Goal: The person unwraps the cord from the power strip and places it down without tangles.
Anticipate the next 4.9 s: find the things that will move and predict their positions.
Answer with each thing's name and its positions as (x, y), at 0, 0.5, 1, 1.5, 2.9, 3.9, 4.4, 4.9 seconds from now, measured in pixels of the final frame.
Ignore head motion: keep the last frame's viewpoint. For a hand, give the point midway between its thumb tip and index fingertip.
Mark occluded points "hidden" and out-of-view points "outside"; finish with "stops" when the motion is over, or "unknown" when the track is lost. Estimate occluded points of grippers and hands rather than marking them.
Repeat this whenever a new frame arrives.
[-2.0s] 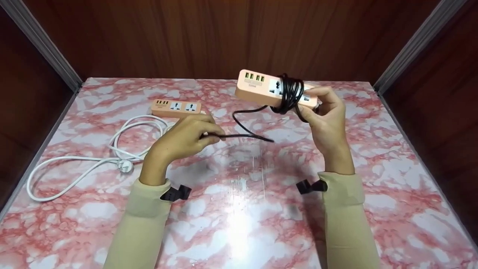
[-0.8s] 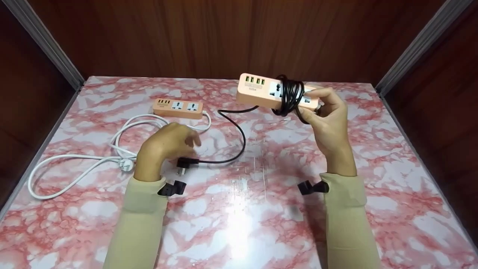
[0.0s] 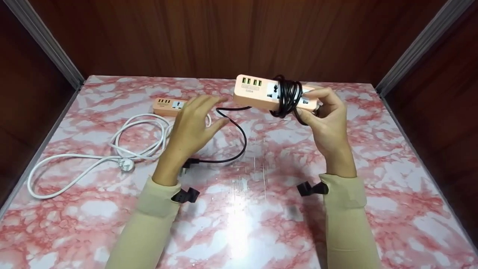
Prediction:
peach power strip with black cord: (274, 95) (271, 97) (270, 98) (268, 102) (266, 106) (276, 94) (278, 91) (280, 90)
left hand: (232, 107) (239, 114) (239, 117) (234, 115) (216, 92) (216, 97) (219, 115) (218, 128)
right hand: (303, 101) (301, 103) (299, 104) (297, 106) (294, 108) (302, 100) (305, 98) (307, 98)

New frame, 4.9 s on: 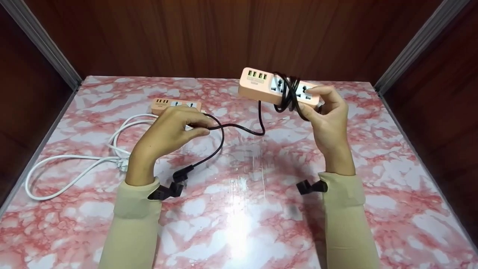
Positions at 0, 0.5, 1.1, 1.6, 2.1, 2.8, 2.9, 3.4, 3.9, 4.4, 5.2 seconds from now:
peach power strip with black cord: (278, 89) (278, 89) (279, 88) (277, 89) (275, 90) (268, 94) (267, 95) (268, 96) (264, 104) (264, 103) (266, 100)
left hand: (216, 127) (209, 135) (197, 144) (211, 137) (240, 113) (245, 118) (245, 118) (234, 106) (226, 95) (219, 91) (221, 90)
right hand: (306, 96) (306, 96) (306, 96) (305, 97) (303, 97) (295, 101) stops

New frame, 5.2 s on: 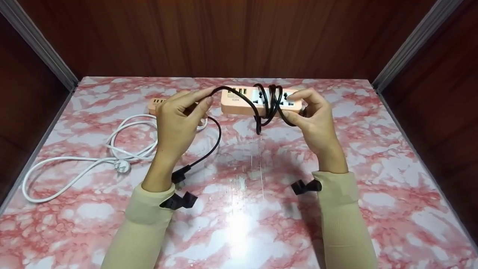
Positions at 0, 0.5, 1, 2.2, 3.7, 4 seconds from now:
peach power strip with black cord: (261, 101) (265, 96) (267, 93) (271, 91) (267, 99) (267, 102)
left hand: (215, 91) (216, 94) (219, 107) (218, 122) (214, 99) (213, 84)
right hand: (289, 104) (292, 101) (295, 99) (299, 98) (297, 103) (296, 105)

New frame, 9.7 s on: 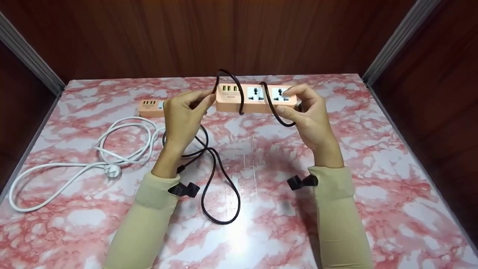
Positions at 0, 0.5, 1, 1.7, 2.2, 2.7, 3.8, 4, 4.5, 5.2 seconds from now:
peach power strip with black cord: (256, 97) (257, 97) (262, 94) stops
left hand: (218, 90) (214, 84) (215, 88) (219, 102) (222, 109) (223, 118) (219, 119) (219, 118) (216, 115) (209, 110)

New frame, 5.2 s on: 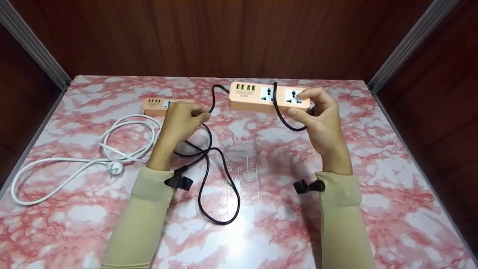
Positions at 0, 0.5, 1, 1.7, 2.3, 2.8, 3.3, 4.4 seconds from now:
peach power strip with black cord: (270, 98) (267, 100) (266, 103) (262, 108) (265, 106) (266, 103) (268, 101) (269, 102)
left hand: (213, 111) (209, 105) (204, 95) (188, 78) (186, 70) (194, 73) (207, 87) (224, 127)
right hand: (296, 103) (295, 104) (293, 106) (289, 110) (290, 108) stops

